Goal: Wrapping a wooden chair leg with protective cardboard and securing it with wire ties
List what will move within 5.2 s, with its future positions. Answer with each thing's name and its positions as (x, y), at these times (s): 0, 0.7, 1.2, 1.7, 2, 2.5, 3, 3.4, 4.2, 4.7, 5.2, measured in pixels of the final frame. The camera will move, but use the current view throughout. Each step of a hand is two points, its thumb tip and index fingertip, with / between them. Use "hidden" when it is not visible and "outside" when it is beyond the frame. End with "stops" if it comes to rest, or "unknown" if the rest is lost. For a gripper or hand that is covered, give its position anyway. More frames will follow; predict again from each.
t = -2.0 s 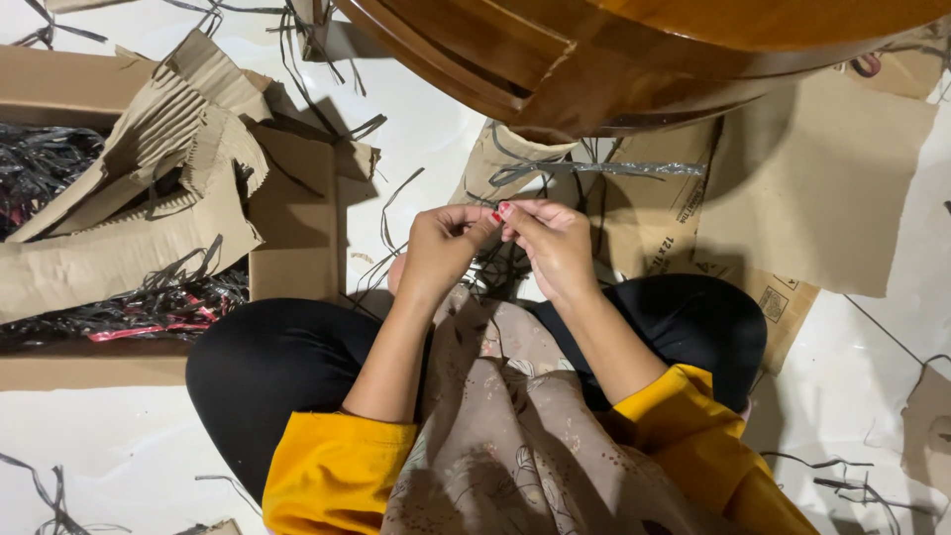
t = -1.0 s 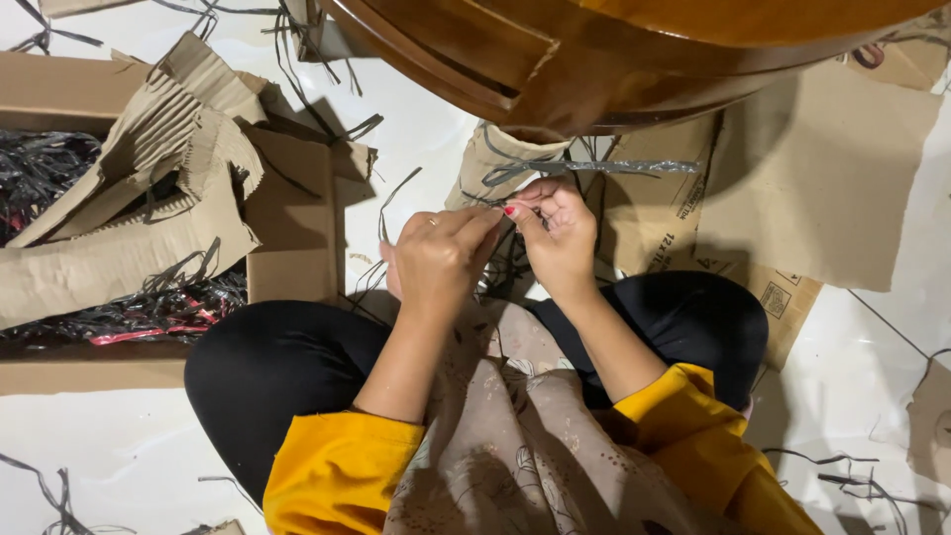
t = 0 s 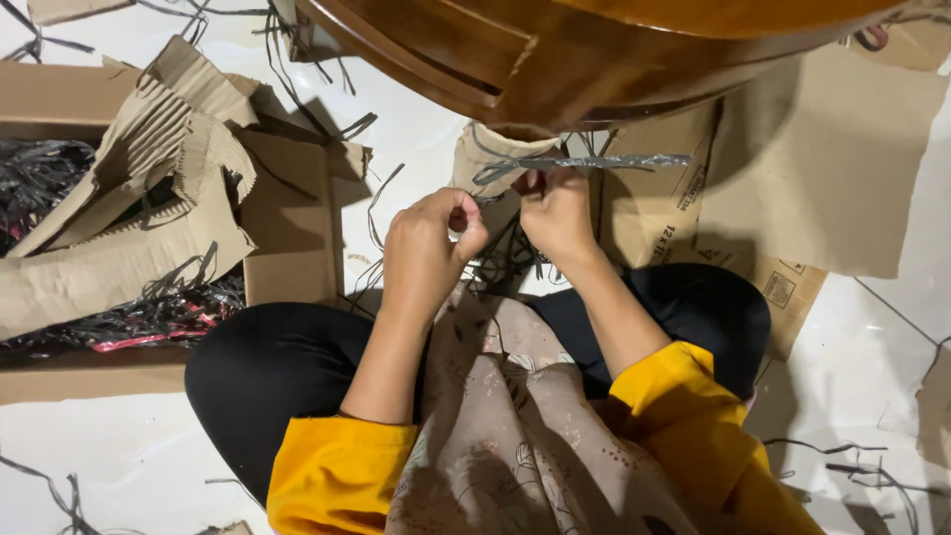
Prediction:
black plastic tie strip: (496, 198) (490, 247) (488, 233) (542, 239) (518, 234) (491, 240) (490, 196) (457, 182) (491, 242) (486, 259) (487, 253)
left hand: (478, 222)/(472, 222) (482, 299)/(462, 276) (476, 272)/(462, 239) (549, 270)/(550, 277) (502, 236)/(502, 251) (442, 225)/(429, 238) (439, 205)/(431, 205) (427, 177)/(429, 160) (483, 240)/(482, 236) (489, 240)/(486, 234) (481, 240)/(482, 237)
right hand: (529, 193)/(529, 192) (500, 236)/(508, 227) (503, 239)/(504, 233) (546, 199)/(545, 201) (536, 250)/(535, 237) (541, 251)/(545, 252) (538, 169)/(541, 155) (517, 169)/(511, 169) (509, 245)/(501, 244) (483, 276)/(480, 282) (498, 262)/(497, 250)

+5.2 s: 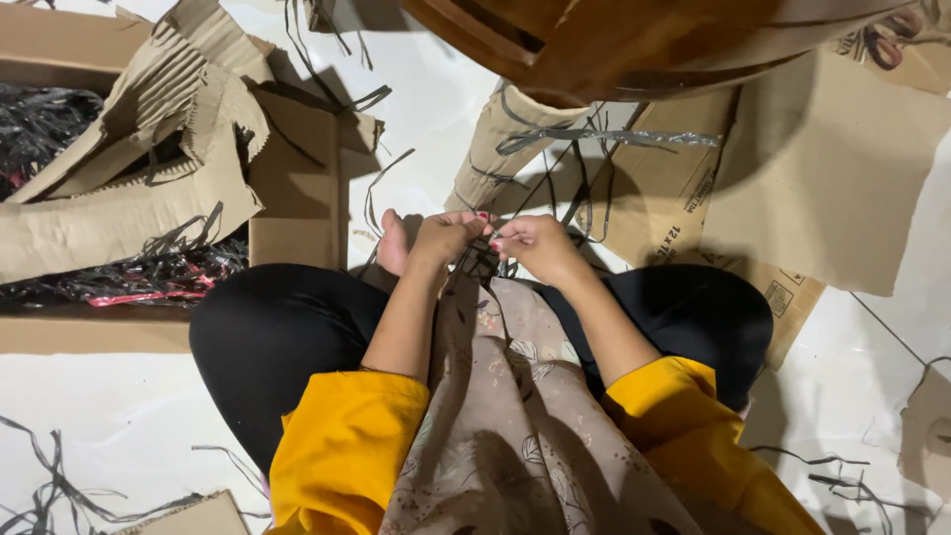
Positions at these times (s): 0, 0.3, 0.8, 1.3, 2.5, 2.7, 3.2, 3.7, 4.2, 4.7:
black plastic tie strip: (489, 235) (491, 225) (479, 220) (483, 226) (503, 193) (501, 194) (511, 209) (513, 207) (503, 211) (501, 202)
left hand: (484, 221)/(484, 219) (485, 223)/(484, 224) (483, 228)/(486, 231) (476, 228)/(478, 232) (475, 192)/(484, 198) (478, 203)/(489, 205) (507, 216)/(510, 207) (509, 208)/(507, 203) (504, 206)/(501, 197) (499, 207)/(497, 197)
right hand: (499, 244)/(499, 233) (499, 223)/(496, 216) (482, 214)/(490, 208) (493, 223)/(498, 214) (526, 193)/(536, 199) (533, 191)/(537, 202) (522, 173)/(522, 175) (532, 216)/(528, 212) (512, 231)/(510, 226) (511, 198)/(518, 199)

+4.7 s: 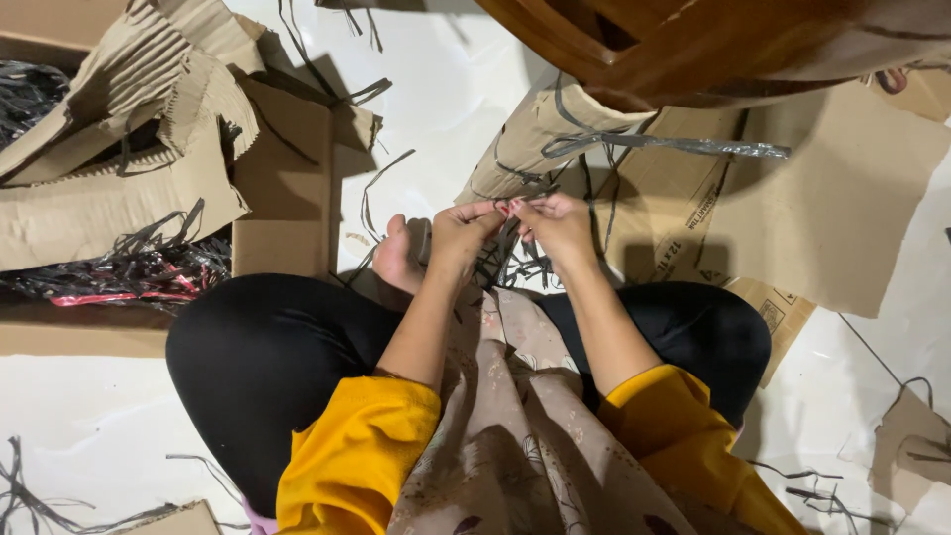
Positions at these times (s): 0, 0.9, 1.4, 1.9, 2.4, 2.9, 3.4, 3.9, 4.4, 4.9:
black plastic tie strip: (504, 207) (497, 205) (497, 209) (500, 208) (499, 212) (498, 217) (503, 214) (502, 203) (481, 203) (475, 205)
left hand: (502, 212)/(500, 201) (498, 217)/(500, 207) (489, 214)/(493, 217) (501, 208)/(496, 208) (495, 214)/(491, 212) (498, 220)/(496, 215) (493, 222)/(494, 219) (480, 213)/(483, 209) (471, 215)/(462, 188) (477, 212)/(452, 177)
right hand: (515, 203)/(521, 204) (503, 211)/(514, 201) (496, 212)/(505, 206) (507, 213)/(509, 207) (502, 222)/(503, 207) (507, 223)/(502, 211) (510, 223)/(511, 209) (522, 203)/(525, 213) (496, 205)/(510, 208) (474, 187)/(498, 206)

